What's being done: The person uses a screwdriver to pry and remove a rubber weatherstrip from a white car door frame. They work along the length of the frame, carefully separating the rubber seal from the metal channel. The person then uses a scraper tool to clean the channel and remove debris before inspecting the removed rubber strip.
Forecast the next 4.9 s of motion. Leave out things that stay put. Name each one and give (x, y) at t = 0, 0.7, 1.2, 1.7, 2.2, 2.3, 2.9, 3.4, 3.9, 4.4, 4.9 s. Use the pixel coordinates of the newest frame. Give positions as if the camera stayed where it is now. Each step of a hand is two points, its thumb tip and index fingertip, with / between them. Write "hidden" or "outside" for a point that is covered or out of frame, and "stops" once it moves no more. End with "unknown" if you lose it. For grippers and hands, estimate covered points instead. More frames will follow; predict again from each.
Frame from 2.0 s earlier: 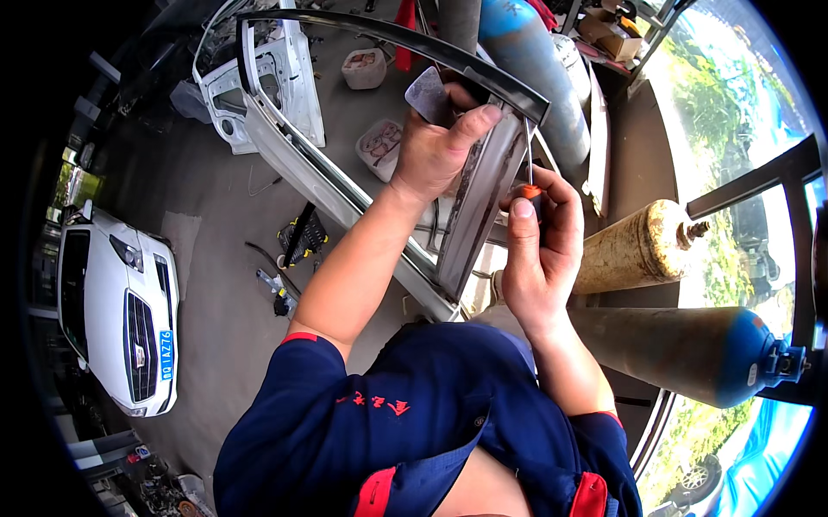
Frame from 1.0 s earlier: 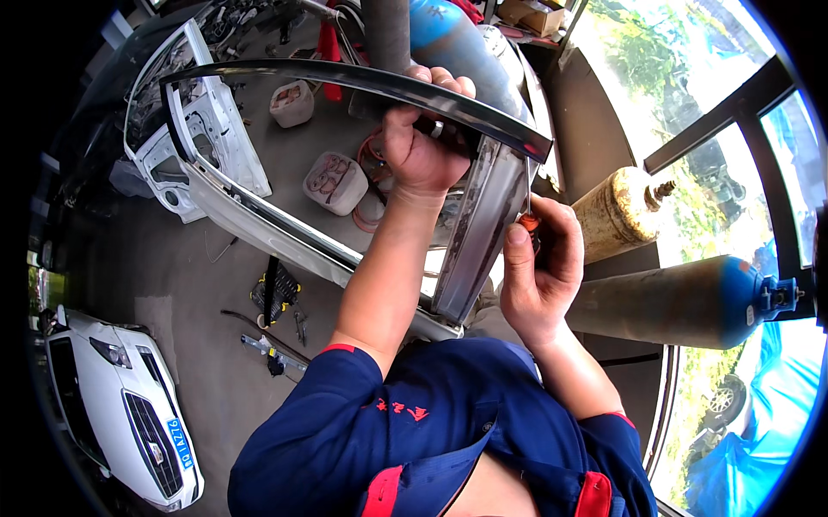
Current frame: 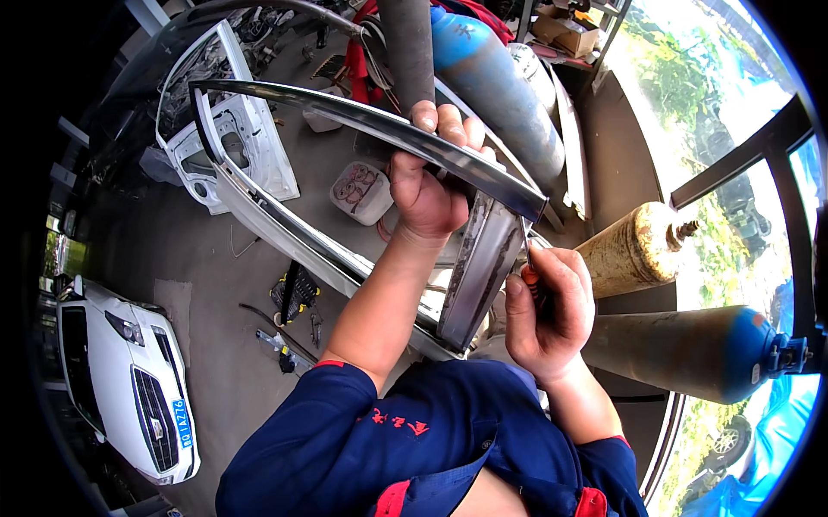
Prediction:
orange and black screwdriver: (529, 274) (523, 279) (539, 275) (544, 265) (532, 276) (527, 276) (516, 285) (517, 297) (505, 299) (495, 293) (496, 290)
metal scraper with dark handle: (440, 173) (431, 172) (425, 172) (432, 175) (415, 176) (415, 174) (371, 170) (363, 177) (360, 178) (363, 175) (367, 172)
white car door with black window trim: (336, 265) (348, 269) (319, 286) (308, 305) (331, 302) (326, 300) (340, 286) (345, 279) (355, 264) (358, 258) (362, 251)
left hand: (415, 148)/(429, 130) (404, 159)/(427, 135) (428, 145)/(437, 132) (435, 136)/(448, 130) (405, 145)/(428, 131) (403, 139)/(424, 128) (410, 144)/(423, 137) (401, 157)/(420, 146) (394, 166)/(412, 149) unknown
right hand: (517, 278)/(531, 243) (512, 284)/(525, 246) (526, 280)/(535, 240) (531, 285)/(537, 231) (512, 324)/(532, 243) (514, 296)/(527, 235) (505, 300)/(519, 241) (506, 309)/(512, 247) (497, 313)/(504, 243) (482, 305)/(504, 238) (483, 307)/(499, 235)

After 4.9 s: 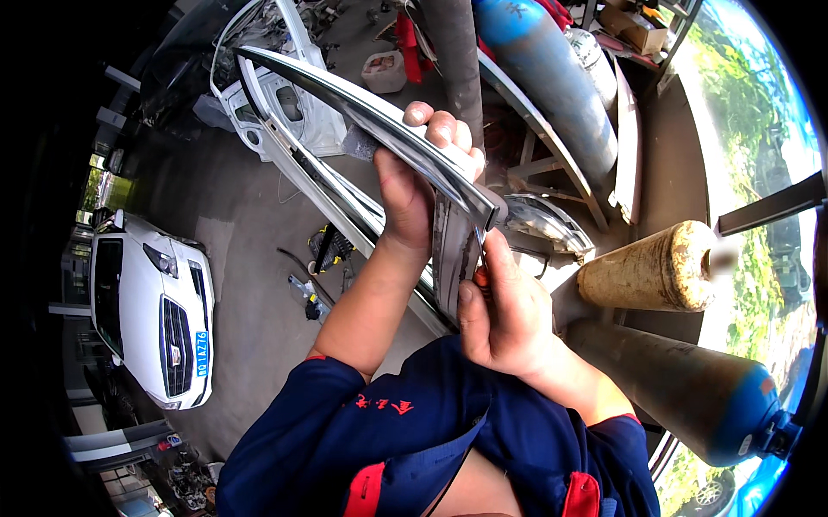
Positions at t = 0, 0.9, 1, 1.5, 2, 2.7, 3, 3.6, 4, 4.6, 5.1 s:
orange and black screwdriver: (481, 275) (468, 277) (469, 280) (467, 299) (472, 304) (479, 285) (475, 276) (530, 236) (536, 229) (569, 188) (579, 194)
metal scraper with dark handle: (362, 145) (356, 141) (350, 145) (460, 208) (465, 195) (380, 165) (368, 164) hidden hidden hidden hidden
white car door with black window trim: (349, 217) (388, 213) (385, 211) (393, 220) (393, 212) (397, 213) (361, 230) (371, 259) (358, 264) (342, 281) (344, 268)
left hand: (386, 141)/(418, 121) (363, 137)/(400, 111) (356, 136)/(394, 113) (355, 168)/(398, 118) (354, 202)/(411, 126) (377, 206)/(423, 119) (397, 177)/(423, 119) (477, 115)/(497, 108) (484, 111)/(499, 103) (377, 11)/(435, 10) unknown
right hand: (469, 290)/(490, 220) (456, 320)/(469, 231) (461, 325)/(468, 234) (465, 346)/(447, 257) (475, 349)/(450, 262) (470, 318)/(454, 238) (470, 308)/(470, 217) (518, 262)/(532, 198) (514, 231)/(520, 210) (533, 190)/(542, 193) (537, 192)/(557, 201)

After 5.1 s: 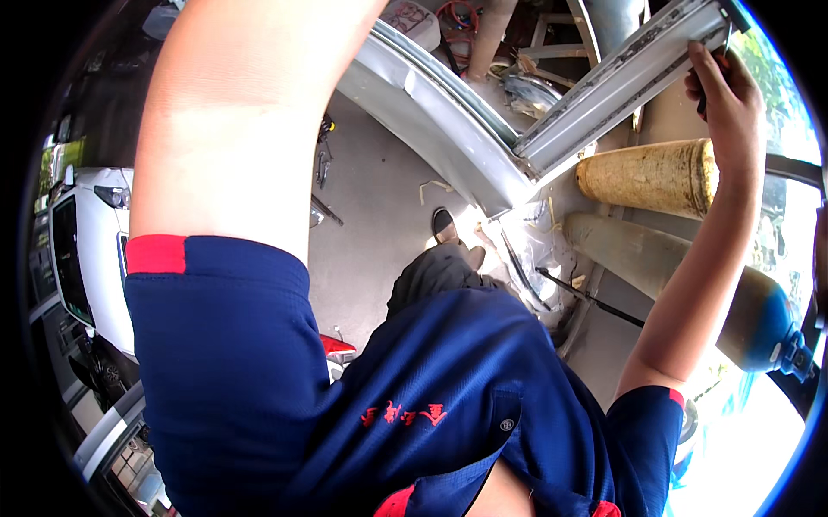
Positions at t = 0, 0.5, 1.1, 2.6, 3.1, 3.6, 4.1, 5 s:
orange and black screwdriver: (722, 61) (724, 79) (727, 58) stops
white car door with black window trim: (404, 79) (394, 74) (370, 18) (454, 25) stops
right hand: (691, 42)/(691, 59) (700, 53)/(697, 64) outside outside unknown

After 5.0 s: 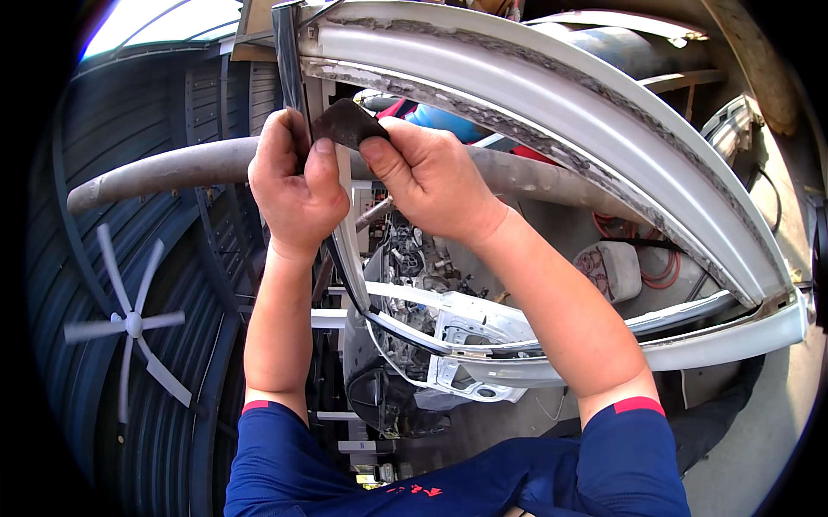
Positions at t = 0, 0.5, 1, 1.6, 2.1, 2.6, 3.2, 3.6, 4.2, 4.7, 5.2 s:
orange and black screwdriver: (318, 38) (318, 38) (318, 38) outside outside (531, 308) (435, 161) (403, 136) (397, 137) stops
metal scraper with dark handle: (352, 125) (350, 124) (395, 124) hidden outside (614, 306) (505, 165) (476, 143) (462, 134) (462, 130) (452, 126)
left hand: (323, 136)/(313, 141) (332, 140)/(314, 135) (344, 132)/(332, 121) (364, 114)/(350, 116) (365, 112)/(347, 117) (354, 130)/(348, 124) (314, 146)/(325, 93) (325, 134)/(337, 114) (326, 123)/(335, 114) stops
right hand: (364, 150)/(378, 158) (354, 134)/(343, 141) (406, 155)/(410, 156) outside (607, 9)/outside (545, 330)/(523, 290) (445, 168)/(434, 160) (424, 133)/(404, 135) (419, 123)/(393, 142) (416, 124)/(391, 145) (406, 123)/(385, 140)

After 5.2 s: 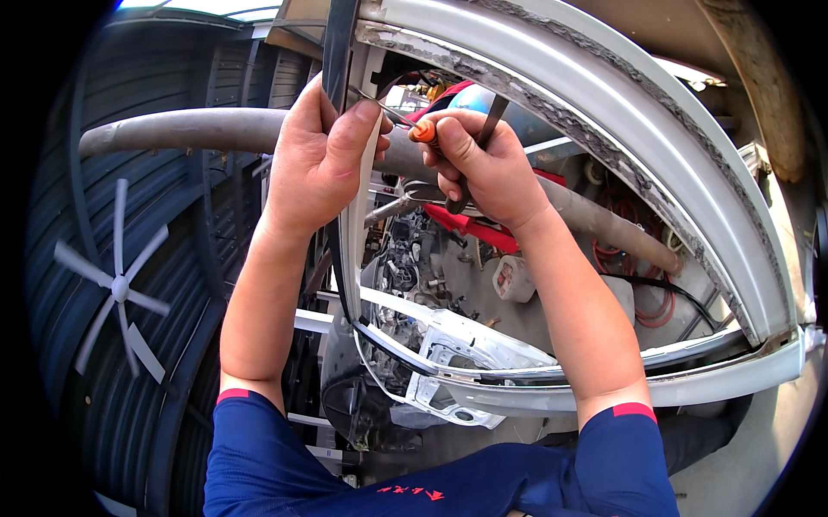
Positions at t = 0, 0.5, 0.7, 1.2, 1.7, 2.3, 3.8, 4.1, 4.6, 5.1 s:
orange and black screwdriver: (423, 132) (431, 129) (436, 125) (440, 125) (443, 151) (456, 174) (475, 151) (469, 152) (461, 156) (488, 166)
metal scraper with dark handle: (486, 132) (489, 127) (493, 128) (496, 124) (501, 160) (523, 217) (595, 154) (584, 145) (559, 162) (612, 283)
left hand: (370, 102)/(373, 96) (375, 111)/(376, 107) (377, 111)/(377, 108) (377, 118)/(386, 110) (387, 123)/(391, 111) (414, 130)/(390, 76) (406, 122)/(398, 94) (406, 123)/(398, 96) (407, 116)/(400, 90) (401, 126)/(357, 66)
right hand: (442, 120)/(416, 135) (445, 118)/(423, 128) (450, 116)/(429, 128) (449, 109)/(433, 130) (459, 135)/(429, 157) (475, 168)/(451, 178) (491, 155)/(487, 140) (478, 153)/(477, 141) (461, 164)/(467, 142) (525, 246)/(548, 180)

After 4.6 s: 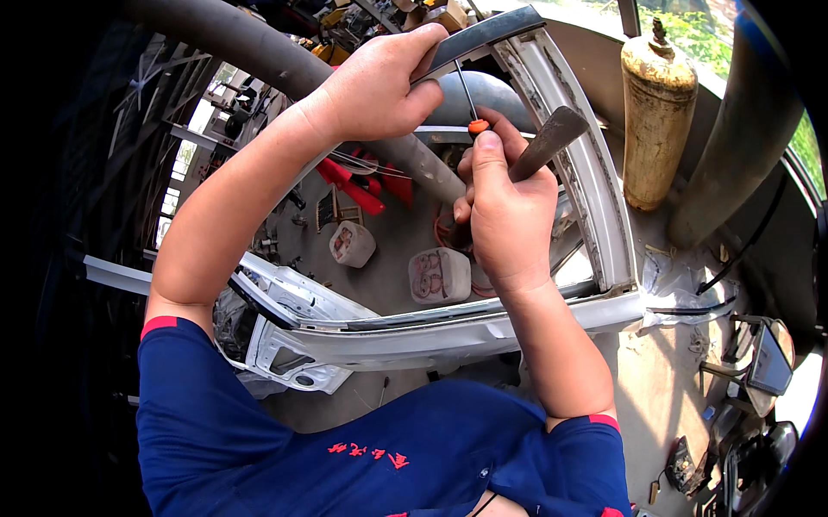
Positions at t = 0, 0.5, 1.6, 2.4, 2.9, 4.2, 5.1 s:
orange and black screwdriver: (479, 128) (490, 141) (474, 138) (481, 140) (483, 141) (493, 171) (518, 186)
metal scraper with dark handle: (537, 155) (543, 224) (477, 196) (451, 136) (450, 116) (462, 150) (495, 178)
left hand: (431, 81)/(438, 61) (442, 89)/(435, 31) (406, 70)/(414, 57) (380, 116)/(386, 49) (388, 113)/(392, 54) (453, 138)/(417, 99) (494, 235)/(476, 194)
right hand: (484, 134)/(471, 119) (505, 193)/(504, 160) (497, 227)/(491, 181) (484, 195)/(474, 150) (504, 195)/(483, 138) (546, 198)/(470, 155) (498, 201)/(495, 195)

